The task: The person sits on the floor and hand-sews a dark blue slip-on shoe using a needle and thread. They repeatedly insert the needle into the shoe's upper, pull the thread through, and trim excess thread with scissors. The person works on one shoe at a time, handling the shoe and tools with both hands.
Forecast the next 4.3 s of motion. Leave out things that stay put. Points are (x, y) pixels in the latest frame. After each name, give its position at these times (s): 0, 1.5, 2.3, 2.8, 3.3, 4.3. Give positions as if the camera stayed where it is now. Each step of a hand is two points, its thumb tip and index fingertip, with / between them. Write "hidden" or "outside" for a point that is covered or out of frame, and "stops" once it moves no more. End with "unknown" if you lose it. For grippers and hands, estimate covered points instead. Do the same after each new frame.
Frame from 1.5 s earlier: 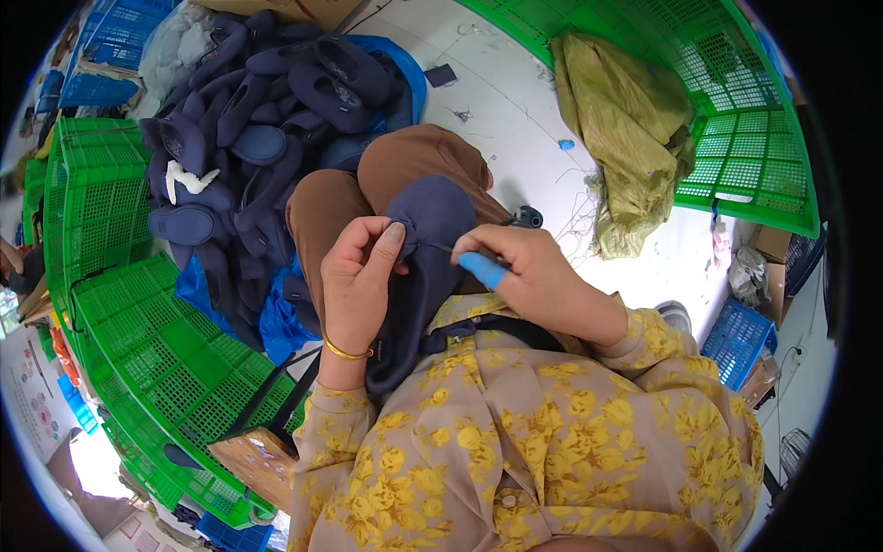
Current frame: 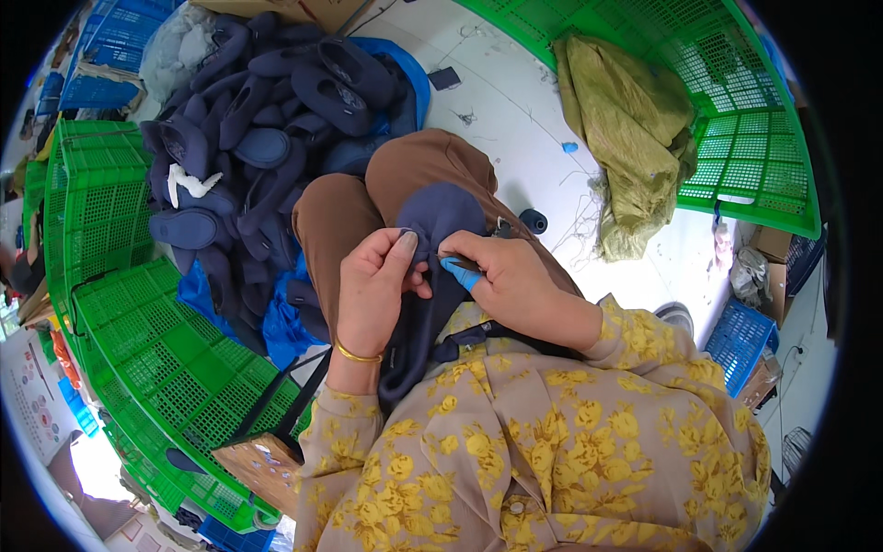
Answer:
navy slip-on shoe with bow: (429, 283) (428, 299) (436, 271) (446, 260) (433, 292) (439, 273)
black thread snips: hidden (457, 244) hidden hidden (481, 263) (630, 189)
needle with dark thread: (436, 255) hidden hidden hidden (432, 260) (590, 212)
left hand: (409, 235)/(420, 239) (424, 242)/(430, 244) (421, 233)/(421, 242) (458, 254)/(429, 271) (420, 285)/(423, 280) (402, 256)/(398, 262)
right hand: (473, 272)/(447, 256) (455, 246)/(436, 235) unknown

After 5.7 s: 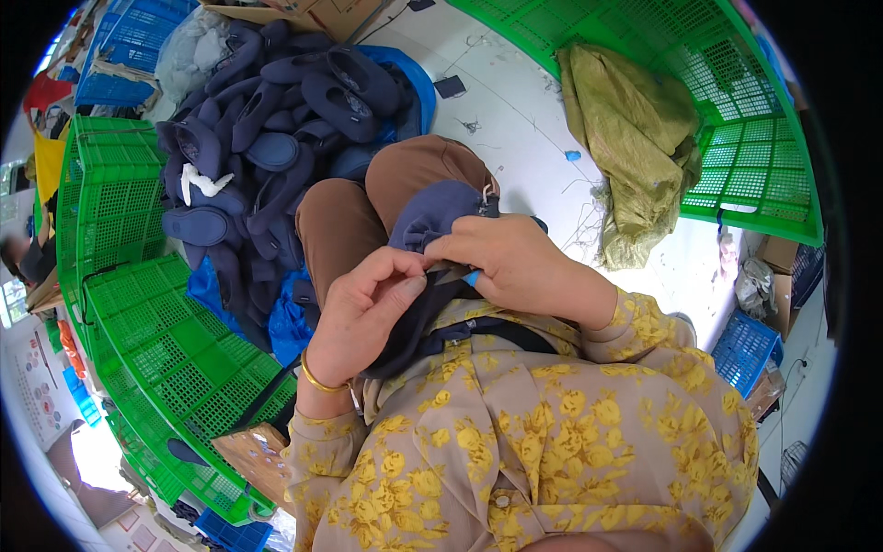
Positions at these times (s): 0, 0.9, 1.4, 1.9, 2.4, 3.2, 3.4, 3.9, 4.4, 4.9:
navy slip-on shoe with bow: (425, 283) (438, 268) (440, 265) (446, 267) (430, 271) (427, 275) (429, 276) (434, 278) (428, 267) (372, 266)
black thread snips: (458, 272) (536, 176) (633, 174) (690, 177) (490, 233) (461, 237) (450, 250) (475, 229) (544, 178) (449, 189)
needle with dark thread: (425, 265) (486, 206) (585, 178) (647, 158) hidden hidden hidden hidden hidden hidden
left hand: (421, 284)/(423, 279) (423, 264)/(422, 270) (429, 269)/(424, 266) (430, 254)/(435, 246) (415, 245)/(415, 250) (414, 245)/(417, 246) (415, 246)/(418, 248) (421, 255)/(421, 253) (400, 296)/(394, 291) (388, 379)/(391, 372)
right hand: (485, 262)/(442, 255) (508, 177)/(496, 178) (634, 154)/(627, 150) (717, 145)/(702, 130) (493, 251)/(487, 231) (485, 259)/(480, 240) (479, 268)/(475, 251) (459, 261)/(458, 224) (510, 186)/(511, 196) (403, 210)/(410, 172)

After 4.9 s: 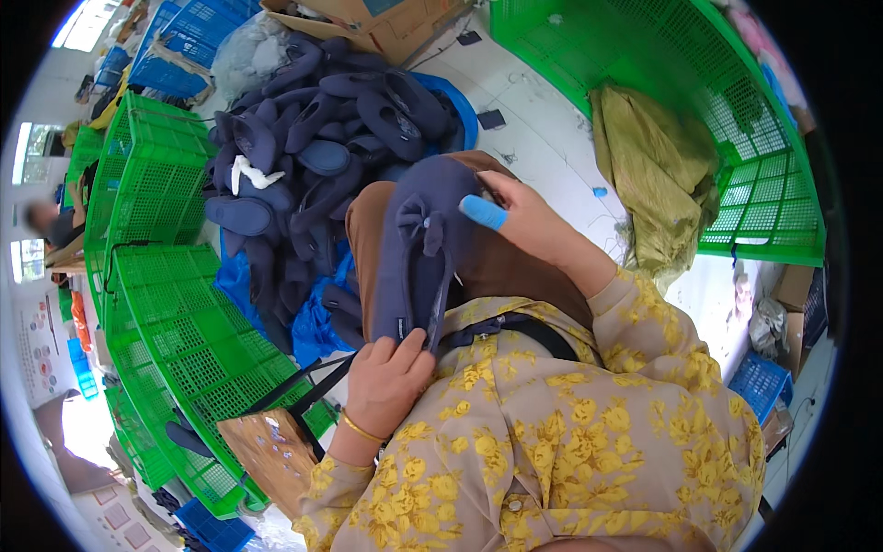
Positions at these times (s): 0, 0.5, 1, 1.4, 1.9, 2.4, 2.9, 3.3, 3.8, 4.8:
navy slip-on shoe with bow: (419, 255) (397, 258) (309, 286) (121, 416) hidden hidden hidden hidden hidden hidden
plain navy slip-on shoe: (345, 326) (345, 326) (345, 326) (345, 326) (345, 326) (345, 326) (354, 330) (353, 331) (311, 278) (430, 274)
black thread snips: (493, 195) (445, 186) (480, 156) (477, 158) (494, 163) (513, 157) (510, 147) (499, 145) (498, 159) (565, 179)
left hand: (419, 367)/(423, 360) (436, 349)/(435, 348) (335, 346)/(327, 348) (152, 425)/(144, 431) (395, 282)/(394, 266) (396, 340)/(399, 340) (401, 367)/(400, 363) (400, 340)/(403, 337) (368, 320)/(359, 307) (395, 320)/(396, 299)
right hand: (455, 206)/(459, 180) (430, 207)/(422, 192) (477, 155)/(470, 145) (474, 157)/(467, 143) (487, 159)/(480, 148) (496, 154)/(499, 149) (496, 145)/(497, 143) (482, 143)/(485, 140) (480, 157)/(483, 159) (541, 180)/(544, 181)

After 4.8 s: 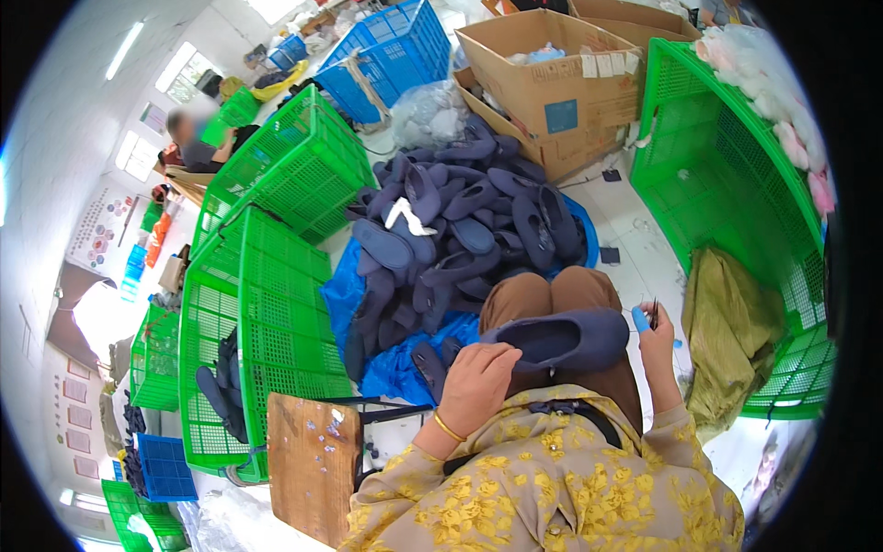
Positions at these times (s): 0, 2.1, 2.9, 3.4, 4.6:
black thread snips: (653, 316) (629, 391) (683, 337) (617, 372) (647, 325)
navy fabric bow: (555, 407) (555, 407) (538, 395) (561, 399) hidden
right hand: (636, 312)/(638, 313) (620, 397)/(617, 383) (666, 348)/(661, 337) (606, 388)/(601, 383) (632, 322)/(638, 316)

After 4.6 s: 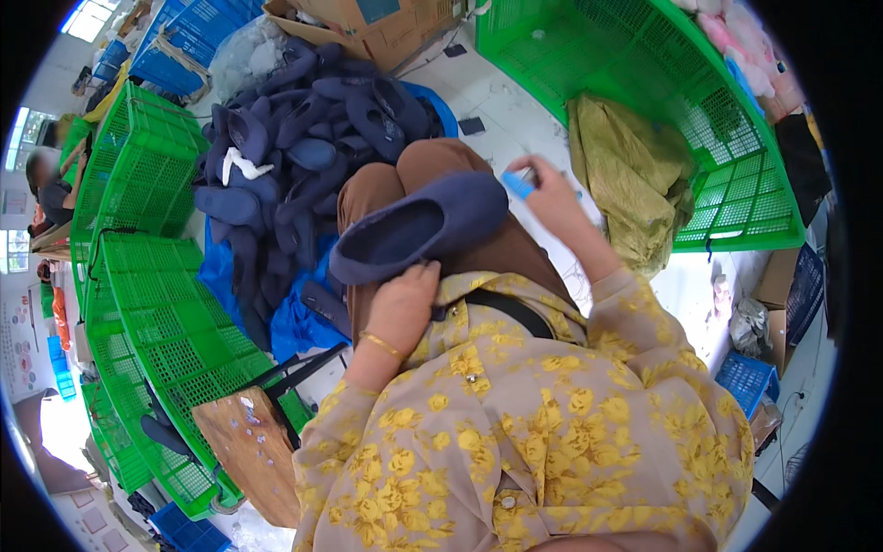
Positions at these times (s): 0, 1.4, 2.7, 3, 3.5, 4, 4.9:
black thread snips: (530, 178) (455, 262) (469, 264) (444, 307) (443, 302) (439, 310) (448, 266)
left hand: (424, 285)/(429, 275) (401, 322)/(396, 305) (373, 292)/(380, 282) (387, 295)/(393, 291) (379, 294)/(386, 287) (384, 295)/(394, 289) (394, 300)/(388, 274)
right hand: (509, 180)/(515, 172) (436, 288)/(433, 283) (429, 289)/(422, 273) (444, 306)/(418, 284) (453, 308)/(423, 289) (438, 309)/(414, 289) (421, 293)/(410, 278)

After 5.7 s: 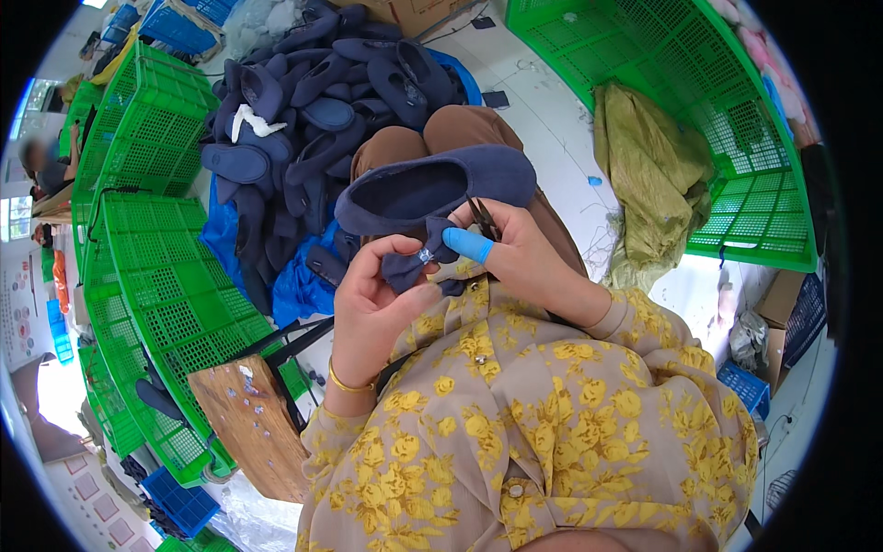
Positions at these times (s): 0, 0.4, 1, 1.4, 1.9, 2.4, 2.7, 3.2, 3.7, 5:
black thread snips: (484, 222) (493, 236) (521, 318) (527, 317) (528, 314) (528, 284) (503, 264) (509, 228) (508, 263) (514, 313)
navy fabric bow: (424, 255) (425, 269) (458, 326) (459, 327) (460, 327) (438, 293) (417, 260) (429, 274) (431, 270) (448, 325)
left hand: (421, 275)/(416, 246) (416, 282)/(416, 259) (447, 332)/(452, 316) (447, 332)/(454, 318) (448, 331)/(456, 318) (432, 307)/(430, 291) (406, 283)/(404, 267) (417, 289)/(405, 264) (414, 281)/(414, 266) (436, 329)/(448, 315)
right hand: (445, 239)/(448, 242) (465, 235)/(464, 232) (529, 318)/(480, 314) (531, 323)/(483, 318) (533, 320)/(482, 317) (517, 287)/(485, 279) (477, 273)/(469, 265) (478, 246)/(472, 243) (498, 267)/(475, 256) (522, 322)/(470, 319)

